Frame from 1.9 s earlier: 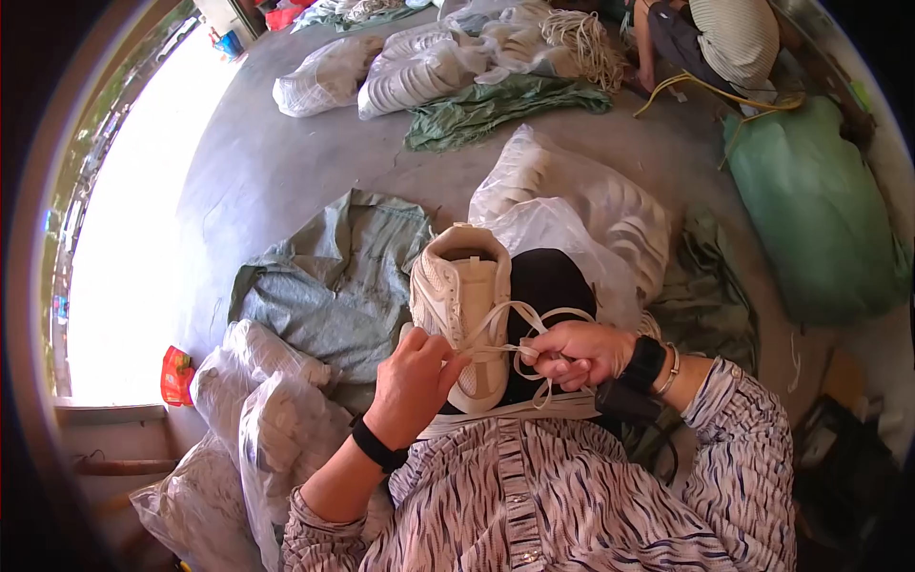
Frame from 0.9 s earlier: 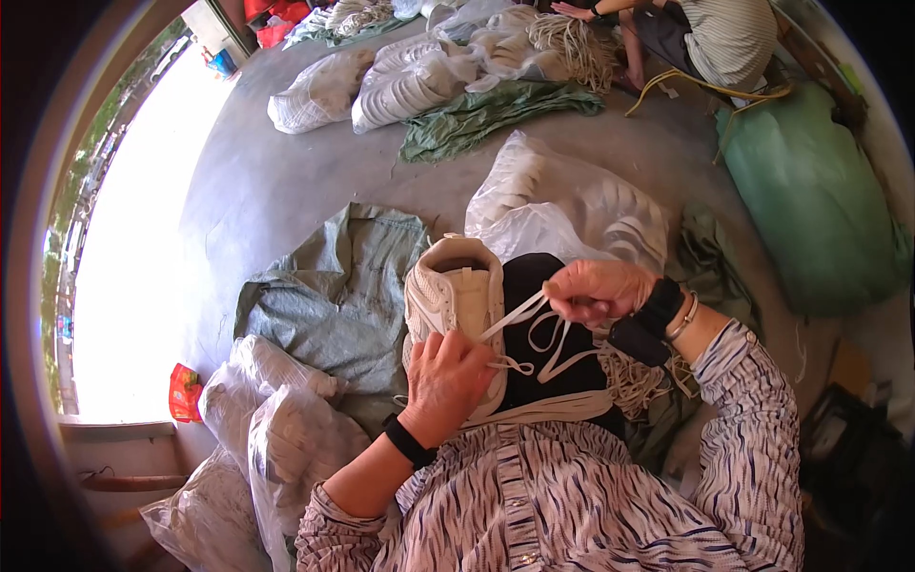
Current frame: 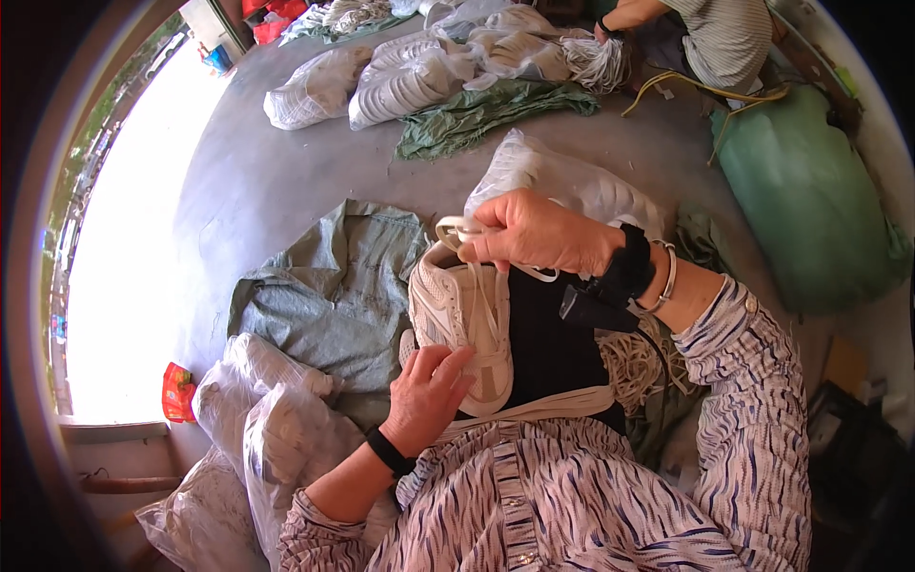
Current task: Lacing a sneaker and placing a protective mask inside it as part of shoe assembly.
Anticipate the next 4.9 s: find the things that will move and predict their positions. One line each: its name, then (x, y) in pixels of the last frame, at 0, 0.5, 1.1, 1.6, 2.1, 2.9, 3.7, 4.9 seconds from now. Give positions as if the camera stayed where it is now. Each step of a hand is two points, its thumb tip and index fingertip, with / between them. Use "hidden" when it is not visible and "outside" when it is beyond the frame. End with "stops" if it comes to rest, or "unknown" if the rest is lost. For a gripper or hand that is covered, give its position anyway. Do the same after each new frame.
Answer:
flat cream shoelace: (479, 279) (477, 292) (470, 289) (458, 293) (460, 292) (494, 311) stops
left hand: (465, 384)/(463, 351) (446, 371)/(462, 353) (448, 369)/(457, 351) (448, 372)/(459, 364) (459, 374)/(465, 362) (472, 352)/(477, 345) (475, 365)/(477, 360) (479, 359)/(475, 355)
right hand: (460, 249)/(481, 262) (489, 333)/(492, 334) (482, 324)/(476, 312) (479, 326)/(479, 314) (478, 315)/(493, 301) (493, 358)/(493, 347) (493, 359)/(498, 347) (487, 354)/(500, 355)

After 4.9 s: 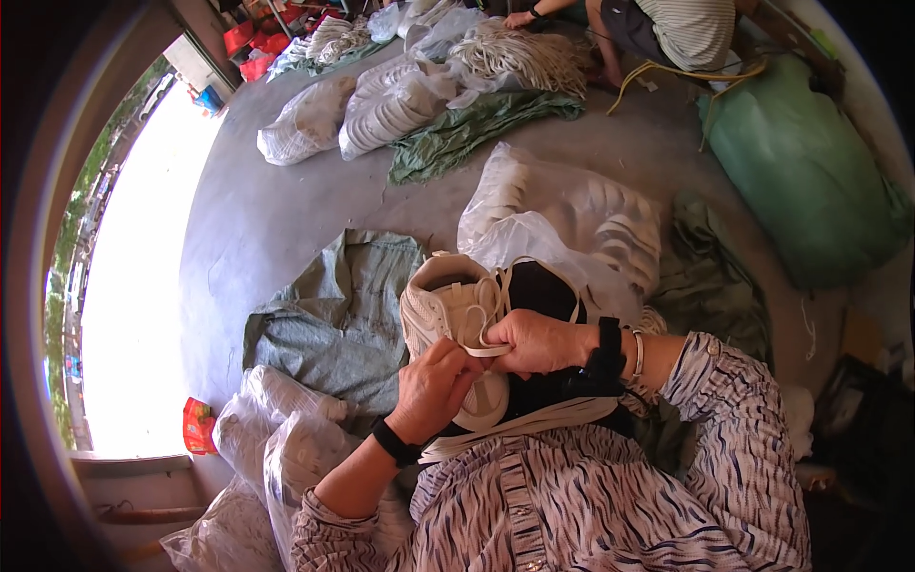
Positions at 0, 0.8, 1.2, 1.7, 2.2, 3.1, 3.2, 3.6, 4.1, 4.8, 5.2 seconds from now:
cream sneaker: (452, 336) (451, 331) (451, 332) (452, 332) (456, 336) (471, 357) (466, 361) (479, 399) (456, 337) stops
flat cream shoelace: (483, 329) (495, 335) (500, 335) (472, 280) (452, 245) (426, 176) (409, 174) (373, 233) (477, 297) (475, 366) (465, 358)
left hand: (475, 373)/(472, 369) (480, 369)/(476, 364) (487, 371)/(482, 363) (496, 381)/(487, 378) (478, 406)/(488, 394) (451, 355)/(454, 341) (448, 349)/(450, 334) (476, 354)/(481, 347) (447, 348)/(450, 364) (191, 414)/(198, 414) (362, 312)/(370, 317)
right hand: (482, 367)/(496, 367) (509, 369)/(511, 362) (514, 373)/(518, 368) (457, 185)/(461, 218) (400, 138)/(425, 172) (394, 233)/(490, 198) (499, 227)/(566, 196) (779, 250)/(786, 233) (477, 200)/(576, 179) (730, 301)/(738, 314) (458, 258)/(458, 271)

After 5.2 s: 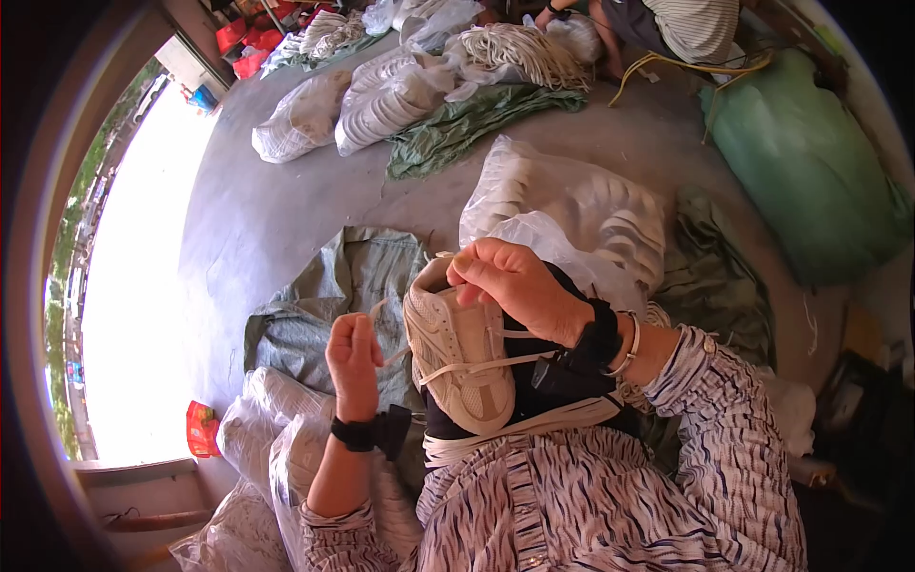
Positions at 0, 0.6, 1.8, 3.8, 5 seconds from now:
left hand: (364, 319)/(372, 324) (444, 393)/(443, 386) (444, 385)/(444, 381) (488, 322)/(496, 302) (472, 324)/(474, 316)
right hand: (463, 266)/(463, 279) (512, 354)/(522, 352) (509, 358)/(515, 359) (509, 358)/(500, 345) (504, 372)/(487, 355)

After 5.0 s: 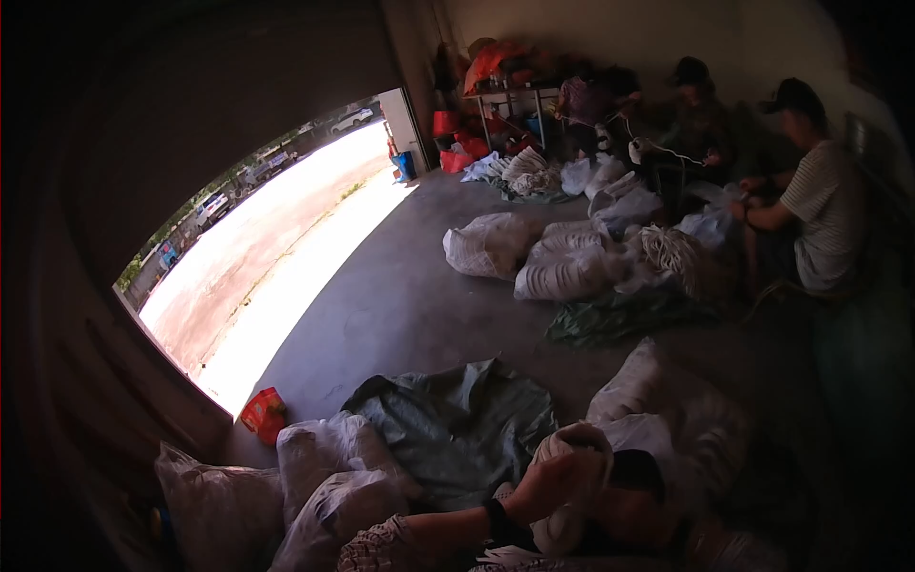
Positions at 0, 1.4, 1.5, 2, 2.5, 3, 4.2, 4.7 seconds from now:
flat cream shoelace: hidden (579, 506) (583, 505) (585, 504) (575, 509) (553, 487) (568, 505) (564, 505)
left hand: (580, 476)/(583, 472) (559, 491)/(577, 478) (555, 489)/(567, 478) (542, 509)/(537, 496) (524, 492)/(520, 488) (447, 410)/(450, 406) (533, 501)/(534, 507) (541, 496)/(540, 500)
right hand: (582, 519)/(576, 503) (600, 521)/(599, 518) (614, 500)/(614, 498) (677, 466)/(675, 469) (598, 529)/(593, 523) (599, 504)/(596, 497) (598, 509)/(603, 507) (590, 506)/(599, 507)

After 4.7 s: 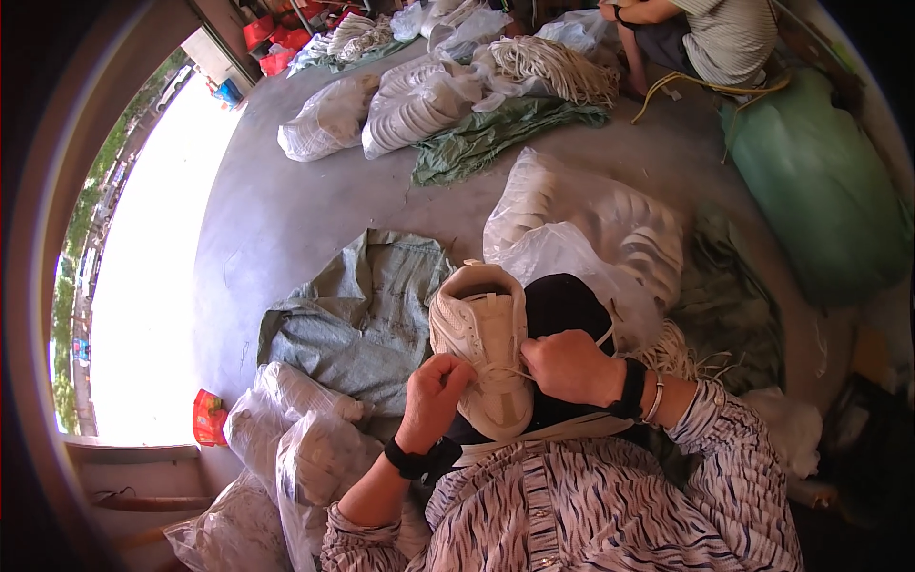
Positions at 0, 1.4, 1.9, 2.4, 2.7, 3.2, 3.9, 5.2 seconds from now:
cream sneaker: (482, 349) (486, 351) (490, 366) (490, 356) (493, 357) (492, 357) (485, 353) (485, 353)
flat cream shoelace: (497, 370) (505, 371) (539, 377) hidden hidden hidden (497, 357) (513, 357)
left hand: (467, 370)/(468, 375) (470, 367)/(468, 370) (490, 350)/(505, 331) (492, 323)/(507, 307) (503, 319)/(517, 306) (483, 319)/(489, 302) (251, 351)/(257, 346) (472, 371)/(474, 360)
right hand: (528, 363)/(539, 360) (534, 366)/(540, 360) (523, 351)/(509, 341) (532, 359)/(519, 348) (518, 336)/(514, 328) (453, 320)/(448, 340) (776, 207)/(768, 211) (593, 300)/(592, 301)

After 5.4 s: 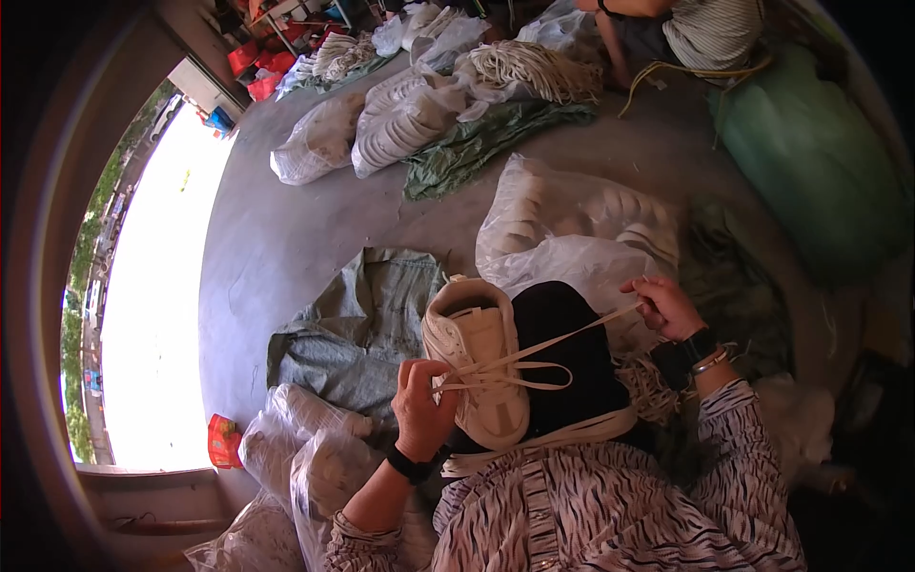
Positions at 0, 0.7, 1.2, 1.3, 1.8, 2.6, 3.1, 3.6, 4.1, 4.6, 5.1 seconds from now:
flat cream shoelace: (506, 365) (467, 369) (468, 368) (457, 367) (478, 374) (492, 375) (494, 376) (488, 373) stops
left hand: (451, 383)/(445, 373) (340, 333)/(346, 330) (318, 340)/(321, 330) (280, 344)/(282, 331) (321, 380)/(330, 383) (456, 395)/(458, 402) (460, 385)/(460, 388) (459, 371)/(457, 380) (479, 361)/(488, 349) (492, 357)/(494, 321) (460, 352)/(462, 343)
right hand: (631, 283)/(624, 290) (533, 367)/(527, 354) (530, 370)/(523, 365) (527, 378)/(521, 371) (577, 366)/(572, 362) (527, 347)/(522, 340) (523, 358)/(524, 350) (525, 358)/(519, 351) (523, 360)/(514, 353) (517, 356)/(517, 338) (482, 303)/(479, 303)

